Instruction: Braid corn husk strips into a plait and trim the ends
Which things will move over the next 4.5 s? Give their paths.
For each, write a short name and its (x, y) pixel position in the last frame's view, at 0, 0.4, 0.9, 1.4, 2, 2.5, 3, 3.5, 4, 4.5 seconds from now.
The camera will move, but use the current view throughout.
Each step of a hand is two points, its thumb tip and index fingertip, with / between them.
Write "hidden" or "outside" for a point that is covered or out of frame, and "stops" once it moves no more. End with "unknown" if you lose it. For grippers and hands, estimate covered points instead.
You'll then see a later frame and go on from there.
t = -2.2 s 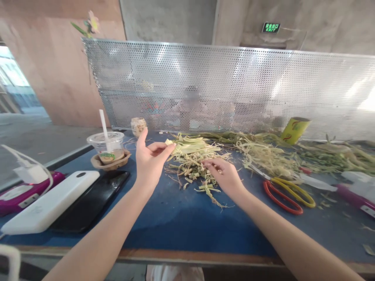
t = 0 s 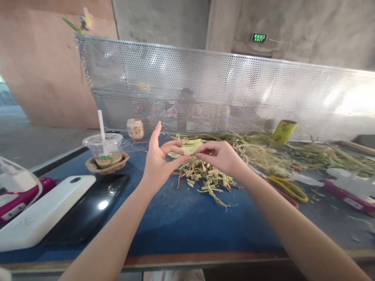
small pale yellow-green corn husk piece: (176, 155) (178, 155) (181, 160) (172, 142) (169, 139) (169, 140) (171, 141) (170, 140) (168, 140) (178, 157)
left hand: (190, 156)/(159, 122) (192, 159)/(157, 123) (195, 166)/(166, 122) (177, 145)/(148, 121) (173, 142)/(145, 125) (174, 143)/(147, 125) (174, 143)/(149, 125) (174, 143)/(149, 125) (173, 143)/(149, 125) (192, 162)/(175, 125)
right hand: (196, 155)/(193, 156) (196, 157)/(193, 159) (198, 160)/(195, 164) (185, 162)/(183, 164) (183, 171)/(180, 174) (183, 170)/(181, 171) (179, 175)/(179, 173) (176, 169)/(175, 174) (181, 157)/(181, 159) (194, 155)/(191, 157)

